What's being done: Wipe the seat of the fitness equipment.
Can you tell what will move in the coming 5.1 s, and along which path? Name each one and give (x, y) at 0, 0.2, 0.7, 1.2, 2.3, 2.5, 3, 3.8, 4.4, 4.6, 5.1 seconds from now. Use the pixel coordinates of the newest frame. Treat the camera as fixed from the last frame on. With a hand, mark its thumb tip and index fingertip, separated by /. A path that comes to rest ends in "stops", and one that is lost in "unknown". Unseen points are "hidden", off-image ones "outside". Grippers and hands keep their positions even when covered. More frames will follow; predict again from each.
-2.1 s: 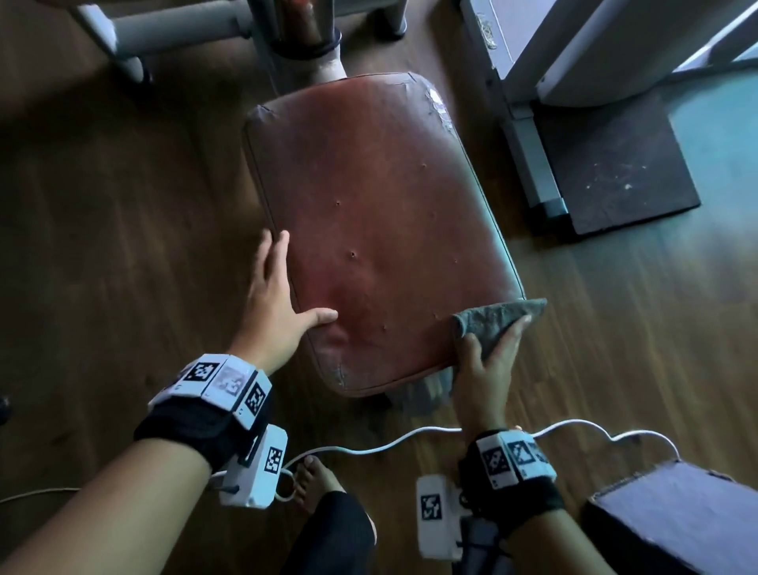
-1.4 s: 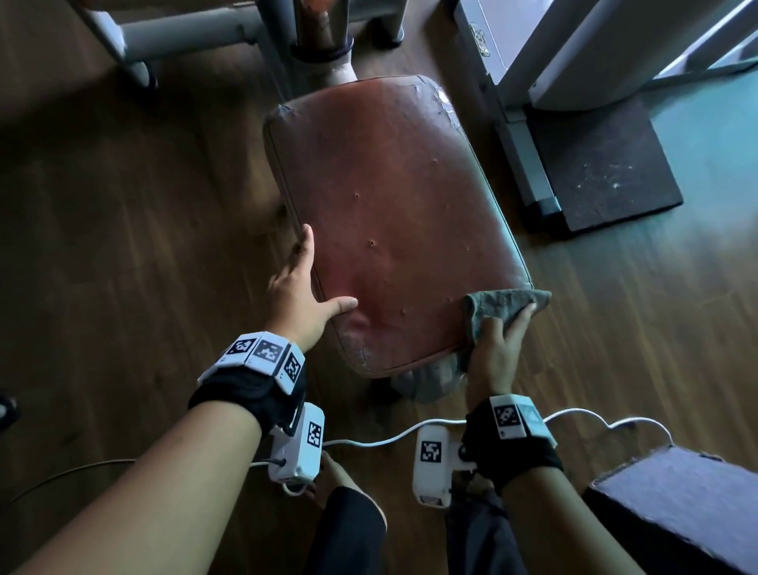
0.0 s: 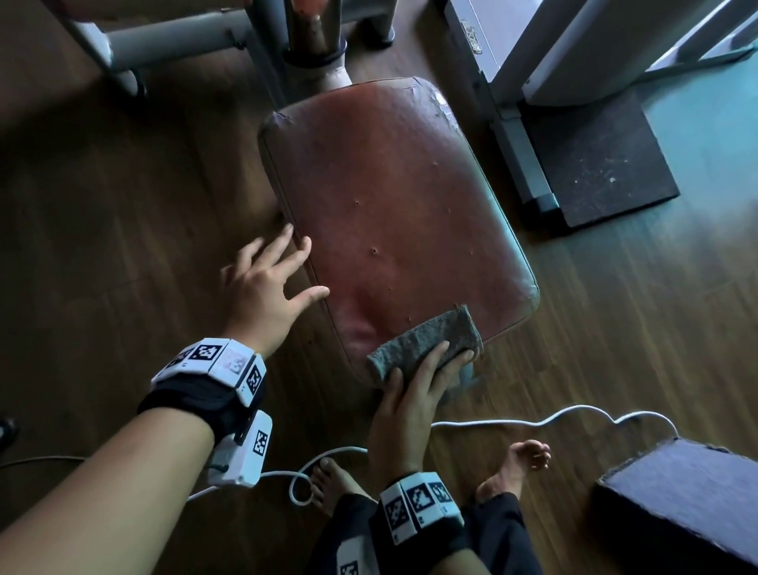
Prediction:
grey folded cloth: (424, 344) (454, 324) (418, 284) (432, 281) (390, 368) (395, 367) (396, 367) (432, 359) (381, 362) (370, 349) (359, 308)
left hand: (325, 289)/(309, 243) (326, 287)/(310, 241) (316, 292)/(302, 264) (462, 313)/(448, 264) (416, 372)/(364, 367) (426, 365)/(356, 367) (413, 361)/(367, 362) (457, 350)/(401, 367) (403, 351)/(346, 360) (383, 345)/(330, 341) (362, 305)/(333, 282)
right hand: (398, 365)/(444, 336) (427, 339)/(465, 307) (413, 325)/(390, 281) (517, 280)/(514, 237) (517, 282)/(515, 240) (519, 282)/(516, 240) (518, 282)/(516, 240) (519, 283)/(517, 241) (518, 284)/(513, 237) (485, 245)/(500, 205) (475, 238)/(500, 203)

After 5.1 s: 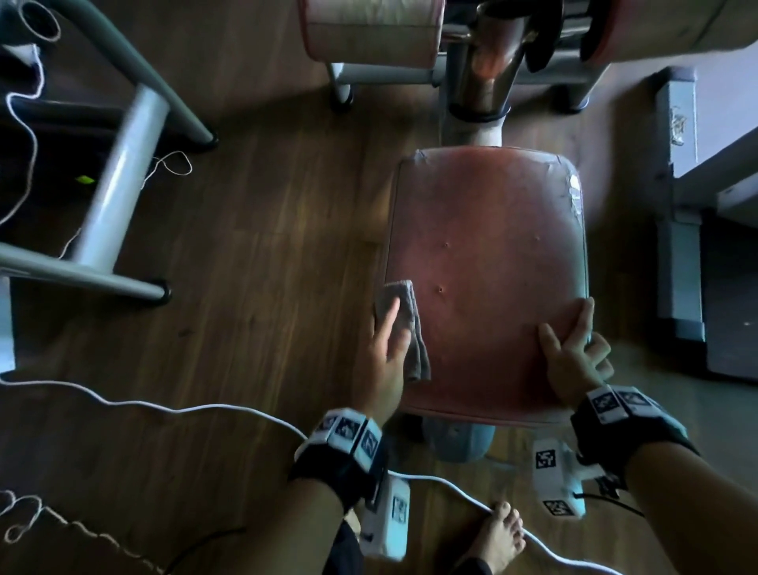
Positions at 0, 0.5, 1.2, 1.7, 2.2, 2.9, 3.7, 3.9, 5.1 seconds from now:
grey folded cloth: (403, 328) (403, 309) (404, 343) (407, 285) (410, 281) (411, 260) (421, 176) (415, 219) (413, 247)
left hand: (405, 327)/(393, 298) (407, 309)/(381, 279) (408, 354)/(378, 311) (408, 294)/(389, 253) (415, 290)/(392, 244) (415, 270)/(399, 225) (423, 182)/(410, 147) (418, 230)/(404, 188) (419, 261)/(409, 211)

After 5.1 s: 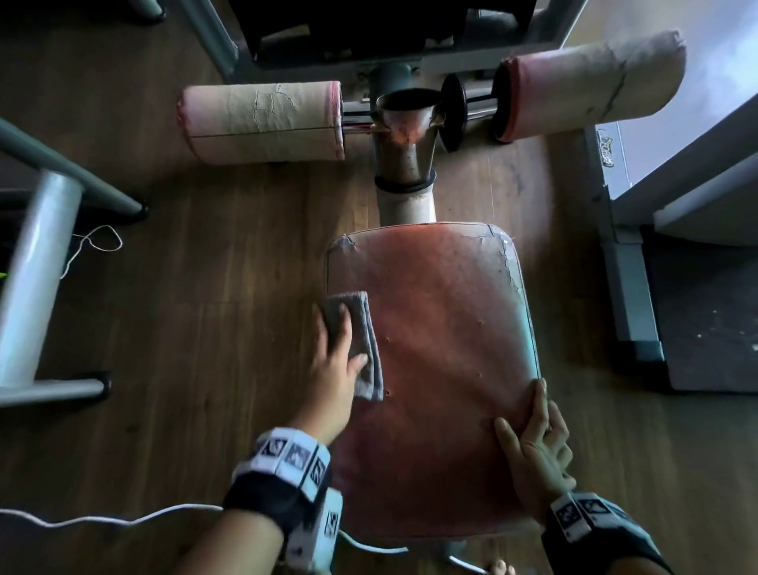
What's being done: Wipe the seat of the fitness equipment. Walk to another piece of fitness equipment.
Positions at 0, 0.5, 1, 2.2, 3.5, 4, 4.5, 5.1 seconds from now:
grey folded cloth: (353, 344) (359, 311) (419, 382) (455, 400) hidden hidden hidden hidden
left hand: (362, 356)/(343, 306) (391, 333)/(380, 290) (462, 413)/(449, 363) (369, 479)/(343, 422) unknown
right hand: (497, 417)/(544, 383) (496, 415)/(543, 380) (497, 416)/(543, 380) (429, 444)/(429, 382) unknown

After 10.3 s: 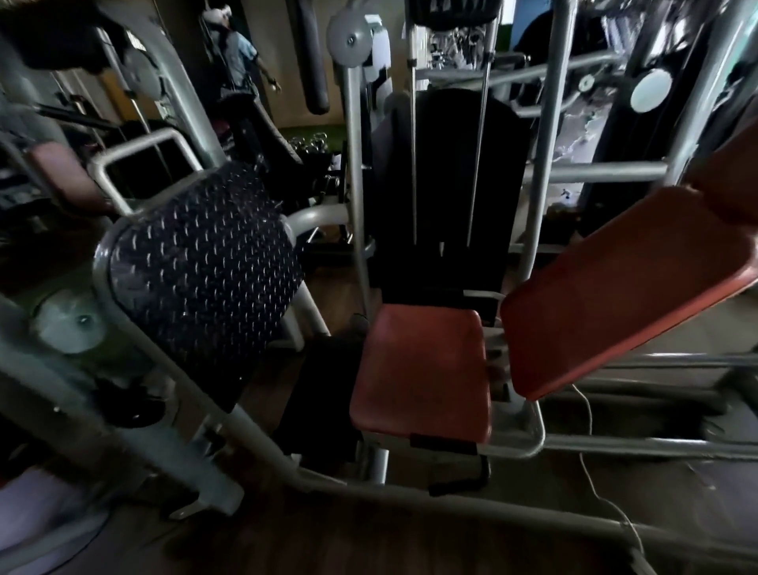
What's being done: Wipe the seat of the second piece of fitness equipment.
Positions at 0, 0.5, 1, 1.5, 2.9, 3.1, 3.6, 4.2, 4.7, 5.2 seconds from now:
grey folded cloth: hidden hidden hidden (438, 377) (433, 394) (455, 363) (448, 404) (469, 381) (463, 415) (460, 403)

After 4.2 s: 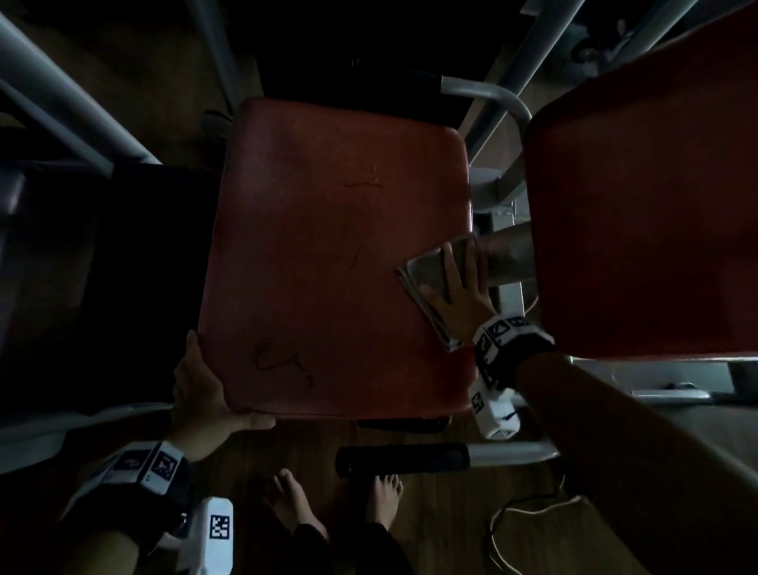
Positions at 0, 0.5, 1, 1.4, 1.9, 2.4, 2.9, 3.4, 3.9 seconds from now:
grey folded cloth: (444, 286) (438, 370) (434, 345) (390, 344) (369, 391) (359, 402) (356, 410) (348, 403) (344, 397)
right hand: (420, 292)/(447, 250) (402, 349)/(460, 336) (396, 325)/(442, 305) (369, 368)/(367, 314) (364, 393)/(334, 364) (379, 414)/(323, 382) (384, 421)/(325, 382) (370, 403)/(321, 368) (362, 382)/(311, 360)

